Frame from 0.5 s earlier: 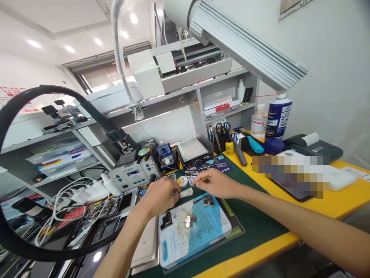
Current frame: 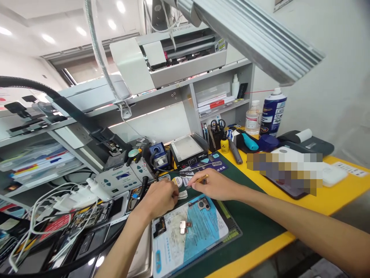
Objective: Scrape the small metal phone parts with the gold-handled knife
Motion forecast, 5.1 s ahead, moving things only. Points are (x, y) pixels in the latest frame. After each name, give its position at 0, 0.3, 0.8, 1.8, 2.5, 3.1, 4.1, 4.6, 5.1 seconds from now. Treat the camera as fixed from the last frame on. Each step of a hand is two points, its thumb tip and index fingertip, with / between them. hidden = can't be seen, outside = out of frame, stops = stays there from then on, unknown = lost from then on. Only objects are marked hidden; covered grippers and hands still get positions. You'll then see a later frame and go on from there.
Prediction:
gold-handled knife: (198, 181) (198, 184) (197, 187) (197, 184) (197, 186) (197, 184) (198, 181) (200, 189) (202, 197)
left hand: (179, 198)/(177, 191) (179, 199)/(177, 192) (179, 199)/(177, 193) (180, 199)/(178, 194) (179, 201)/(178, 195) (177, 199)/(176, 194) (172, 220)/(176, 223) (180, 230)/(189, 224) (181, 232)/(189, 231)
right hand: (193, 186)/(188, 191) (193, 191)/(186, 195) (195, 194)/(188, 198) (195, 189)/(187, 192) (196, 192)/(187, 196) (194, 191)/(186, 194) (187, 183)/(195, 190) (186, 207)/(196, 207) (189, 210)/(197, 214)

